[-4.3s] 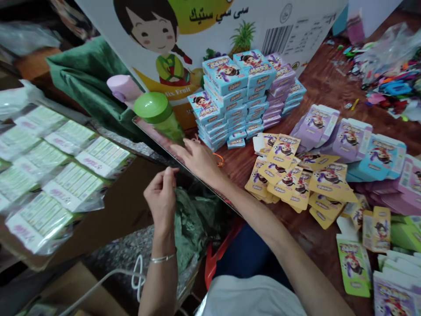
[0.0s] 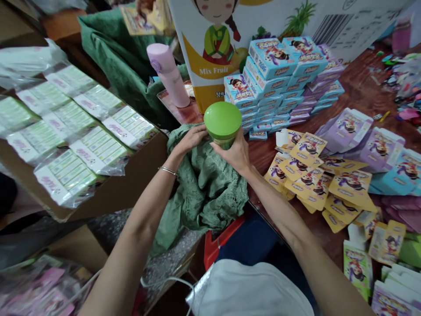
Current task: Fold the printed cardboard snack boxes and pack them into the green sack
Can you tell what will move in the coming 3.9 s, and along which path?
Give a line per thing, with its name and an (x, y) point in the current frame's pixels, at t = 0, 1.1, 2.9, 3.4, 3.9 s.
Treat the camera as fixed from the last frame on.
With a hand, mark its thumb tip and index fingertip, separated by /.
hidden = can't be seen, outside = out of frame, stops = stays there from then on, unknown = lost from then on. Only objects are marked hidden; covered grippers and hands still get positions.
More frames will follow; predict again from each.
green woven sack: (201, 184) (198, 189) (113, 182) (166, 204) (179, 191)
green lidded bottle: (223, 126) (200, 109) (205, 116) stops
left hand: (211, 131)/(217, 130) (198, 122)/(206, 125) unknown
right hand: (211, 145)/(231, 122) (197, 126)/(215, 110) (205, 250)/(199, 233) unknown

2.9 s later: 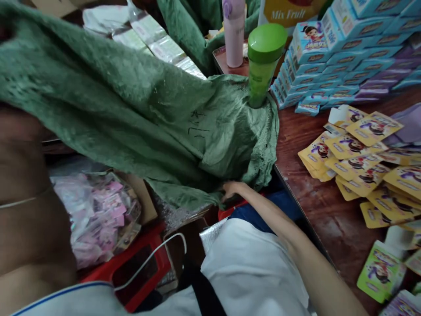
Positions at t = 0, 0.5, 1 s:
green woven sack: (164, 123) (203, 148) (215, 141)

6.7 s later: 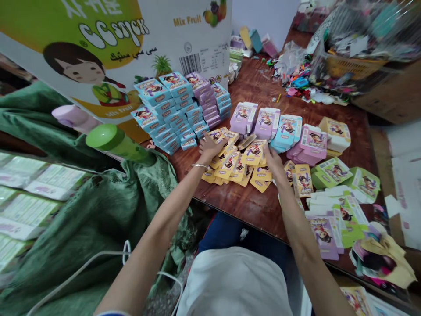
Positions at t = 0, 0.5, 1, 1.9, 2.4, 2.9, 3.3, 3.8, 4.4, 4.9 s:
large bunch of yellow snack boxes: (237, 161) (240, 164) (241, 174) (243, 168) (145, 194) (153, 218) hidden hidden hidden hidden
stack of flat yellow box blanks: hidden hidden hidden hidden (246, 193) (246, 193) (246, 193) (243, 191) (235, 187) (233, 190)
right hand: (266, 146)/(265, 145) (259, 151)/(261, 143) (258, 163)/(259, 154) (258, 165)/(253, 151) (158, 210)/(171, 175) (152, 214)/(166, 202) (254, 211)/(261, 196) (249, 199)/(258, 190) (270, 190)/(278, 188) (265, 196)/(286, 188)

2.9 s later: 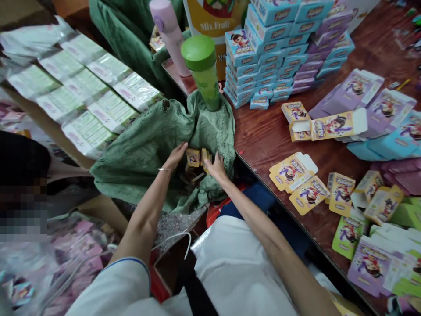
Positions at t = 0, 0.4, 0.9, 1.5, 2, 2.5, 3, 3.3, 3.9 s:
small bunch of yellow snack boxes: (342, 193) (342, 193) (342, 193) (332, 190) (325, 191) (351, 155) (330, 136) (321, 139) hidden
yellow snack box: (296, 114) (296, 114) (296, 114) (296, 114) (293, 111) (309, 110) (309, 123) (282, 120) hidden
yellow snack box with open flap: (337, 125) (337, 125) (337, 125) (337, 125) (337, 125) (337, 125) (340, 117) (345, 109) hidden
stack of flat yellow box blanks: (299, 182) (299, 182) (298, 178) (294, 171) stops
left hand: (188, 144)/(190, 144) (258, 152)/(258, 149) (295, 169)/(292, 157) (290, 155)/(285, 137) (305, 112)/(282, 106) (310, 113)/(307, 114) (314, 132)/(313, 135) (287, 144)/(293, 132) unknown
right hand: (201, 157)/(211, 151) (322, 206)/(332, 194) (307, 190)/(313, 185) (334, 192)/(341, 194) (322, 195)/(347, 198) (359, 167)/(352, 163) (332, 143)/(330, 141) (315, 151)/(330, 139) (200, 162)/(202, 164)

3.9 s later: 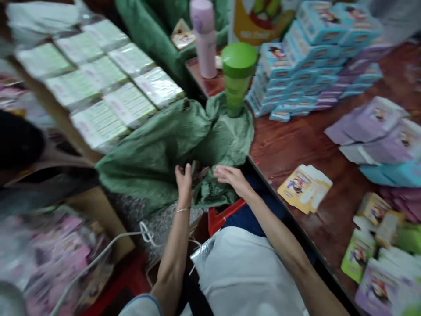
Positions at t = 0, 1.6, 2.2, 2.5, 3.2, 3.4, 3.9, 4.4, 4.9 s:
green woven sack: (178, 149) (178, 149) (178, 149) (184, 159) (199, 169) (195, 170) (202, 165) (202, 162) (197, 159)
few yellow snack boxes: (380, 218) (381, 196) (200, 152) (198, 170) hidden hidden hidden hidden hidden
stack of flat yellow box blanks: (305, 188) (305, 188) (305, 188) (305, 188) (305, 188) (305, 188) (315, 188) (322, 185) (322, 185)
right hand: (216, 168)/(215, 170) (377, 211)/(370, 203) (213, 163)/(213, 153) (226, 181)/(220, 176) (289, 186)/(273, 180) (290, 185)/(271, 180) (325, 189)/(311, 180) (375, 79)/(384, 64) (303, 15)/(320, 9)

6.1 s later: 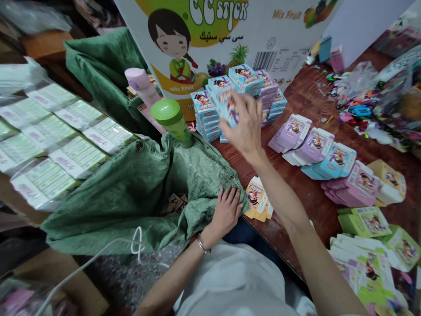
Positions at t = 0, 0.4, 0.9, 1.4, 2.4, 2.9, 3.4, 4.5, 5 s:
green woven sack: (151, 193) (152, 197) (149, 198) (148, 196) (160, 187) stops
stack of flat yellow box blanks: (259, 199) (259, 199) (259, 199) (259, 199) (259, 199) (259, 199) (259, 199) (274, 199) (285, 205)
folded blue snack boxes: (228, 107) (221, 171) stops
folded blue snack boxes: (245, 76) (245, 76) (243, 75) (219, 170) (219, 162) stops
left hand: (243, 204)/(242, 192) (246, 204)/(244, 192) (237, 199)/(238, 192) (235, 206)/(237, 202) unknown
right hand: (222, 121)/(230, 94) (215, 181)/(218, 163) (234, 82)/(249, 70) (219, 180)/(221, 163) (267, 208)/(274, 193) (298, 231)/(303, 216) unknown

